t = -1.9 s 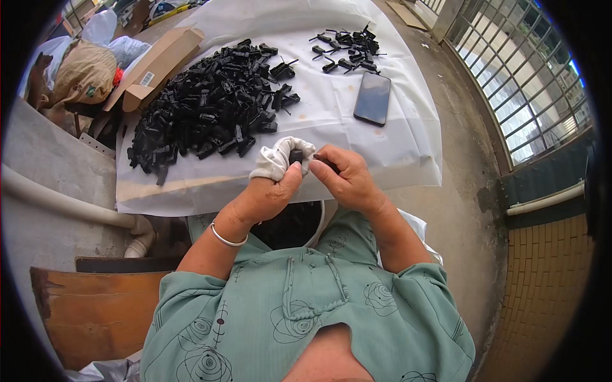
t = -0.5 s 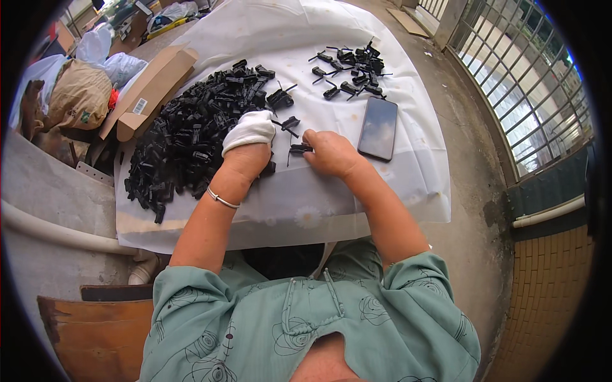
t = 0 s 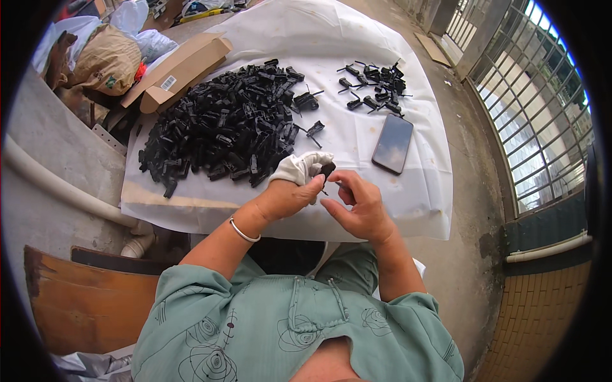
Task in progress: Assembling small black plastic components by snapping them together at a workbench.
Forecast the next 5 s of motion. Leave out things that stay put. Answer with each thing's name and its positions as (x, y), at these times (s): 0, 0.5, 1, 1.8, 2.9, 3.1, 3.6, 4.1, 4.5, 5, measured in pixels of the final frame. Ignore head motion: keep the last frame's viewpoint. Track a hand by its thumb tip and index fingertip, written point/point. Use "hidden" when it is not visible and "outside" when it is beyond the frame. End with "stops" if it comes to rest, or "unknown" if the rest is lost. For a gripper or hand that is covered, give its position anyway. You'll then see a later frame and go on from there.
black plastic clip with thin stems: (327, 171) (323, 181) (328, 185) (311, 171) (315, 182) hidden hidden hidden hidden hidden
black plastic clip with thin stems: (315, 128) (315, 128) (315, 128) (315, 128) (315, 128) (315, 128) (334, 143) (318, 174) (325, 183) (314, 183)
left hand: (324, 180)/(329, 165) (322, 193)/(326, 176) (327, 195)/(332, 177) (314, 178)/(316, 160) (311, 191)/(320, 179) (283, 146)/(285, 115) (271, 126)/(279, 109) (310, 181)/(316, 169) (321, 197)/(328, 181) (317, 192)/(319, 171)
right hand: (327, 199)/(330, 178) (333, 187)/(331, 195) (336, 191)/(335, 203) (325, 197)/(323, 194) (318, 183)/(318, 195) (316, 159)/(319, 162) (339, 161)/(344, 162) (319, 190)/(326, 188) (326, 182)/(330, 185) (322, 180)/(323, 193)

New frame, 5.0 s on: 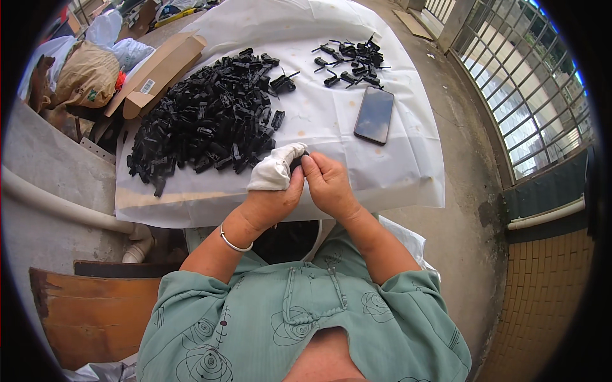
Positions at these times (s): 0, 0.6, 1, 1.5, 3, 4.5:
left hand: (301, 171)/(301, 151) (298, 171)/(308, 151) (296, 169)/(305, 155) (258, 132)/(261, 105) (300, 154)/(307, 134) (279, 184)/(277, 173)
right hand: (305, 159)/(309, 172) (308, 168)/(310, 163) (300, 163)/(306, 173) (287, 117)/(292, 118) (310, 95)/(309, 101) (287, 206)/(290, 200)

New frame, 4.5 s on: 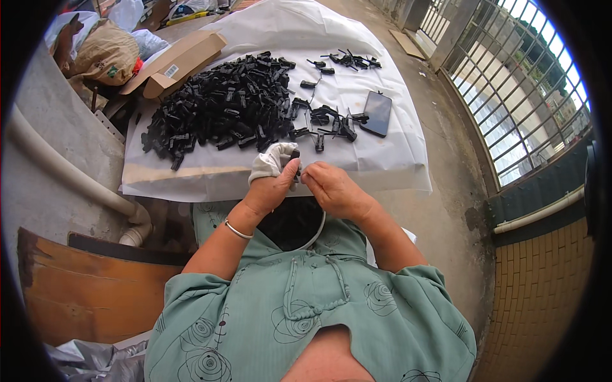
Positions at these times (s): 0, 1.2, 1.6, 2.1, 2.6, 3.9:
black plastic clip with thin stems: (295, 158) (305, 178) (303, 178) (288, 163) (302, 179) hidden
black plastic clip with thin stems: (300, 132) (300, 132) (300, 132) (300, 132) (300, 132) (305, 159)
left hand: (298, 161)/(296, 152) (307, 184)/(308, 167) (306, 184)/(305, 169) (291, 169)/(290, 152) (306, 188)/(313, 176) (292, 163)/(303, 155)
right hand: (306, 177)/(308, 174) (311, 177)/(312, 187) (309, 179)/(311, 191) (311, 190)/(310, 187) (309, 182)/(312, 182) (320, 154)/(324, 153)

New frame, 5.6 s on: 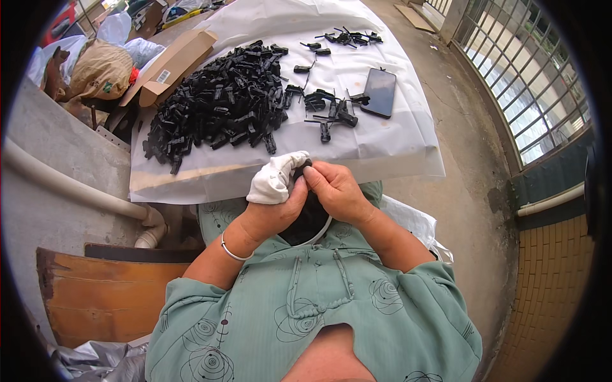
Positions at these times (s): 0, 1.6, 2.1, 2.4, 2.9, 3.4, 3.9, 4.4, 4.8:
black plastic clip with thin stems: (325, 133) (323, 132) (304, 155) (306, 165) (308, 164) (296, 155) (305, 166) (300, 163) hidden
left hand: (305, 178)/(303, 157) (261, 141)/(263, 117) (304, 168)/(308, 153) (306, 173)/(310, 156) (306, 175)/(307, 156) (302, 165)/(300, 142) (306, 178)/(315, 159) (300, 172)/(306, 158) (256, 124)/(253, 101)
right hand: (306, 170)/(303, 181) (317, 143)/(332, 134) (307, 182)/(313, 166) (310, 160)/(318, 163) (312, 168)/(313, 178) (312, 169)/(310, 172) (312, 170)/(315, 167) (302, 168)/(308, 174) (335, 130)/(343, 120)

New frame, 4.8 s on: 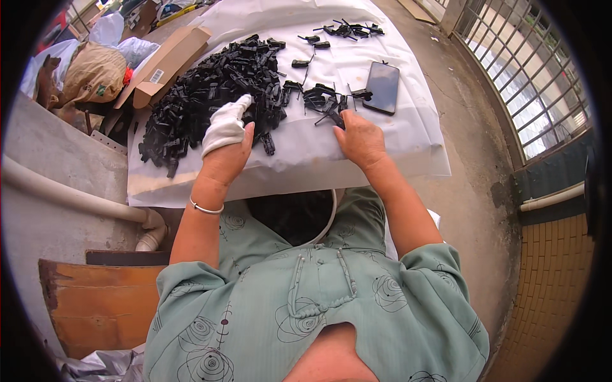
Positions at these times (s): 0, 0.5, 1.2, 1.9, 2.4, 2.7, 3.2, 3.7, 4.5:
black plastic clip with thin stems: (338, 119) (306, 178) (311, 174) (302, 169) (288, 157) (294, 165) (300, 169) hidden hidden
black plastic clip with thin stems: hidden (329, 105) (329, 105) (329, 105) (329, 105) (329, 105) (329, 105) (329, 105) (301, 151)
left hand: (252, 124)/(248, 100) (300, 159)/(313, 158) (306, 176)/(313, 167) (304, 177)/(305, 160) (295, 164)/(289, 145) (295, 166)/(298, 147) (303, 176)/(307, 163) (242, 118)/(234, 89) (293, 151)/(298, 140)
right hand: (336, 127)/(344, 117) (315, 179)/(305, 162) (311, 162)/(320, 161) (307, 168)/(314, 181) (310, 172)/(309, 172) (314, 172)/(316, 168) (307, 172)/(313, 178) (332, 125)/(337, 121) (309, 169)/(316, 159)

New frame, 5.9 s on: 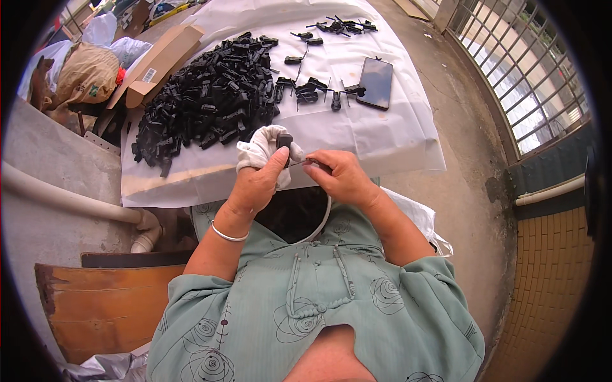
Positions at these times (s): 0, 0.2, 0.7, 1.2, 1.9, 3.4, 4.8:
black plastic clip with thin stems: (284, 146) (295, 156) (298, 160) (294, 157) hidden hidden hidden
black plastic clip with thin stems: (336, 100) (336, 100) (336, 100) (336, 100) (341, 99) (306, 153) (287, 155)
left hand: (287, 149)/(286, 135) (293, 158)/(297, 138) (301, 168)/(310, 152) (296, 165)/(302, 152) (232, 115)/(227, 94) (301, 159)/(305, 145) (290, 161)/(296, 142)
right hand: (308, 165)/(309, 162) (310, 163)/(310, 155) (309, 161)/(312, 156) (298, 163)/(306, 170) (335, 112)/(350, 109) (304, 179)/(307, 164) (306, 167)/(307, 161)

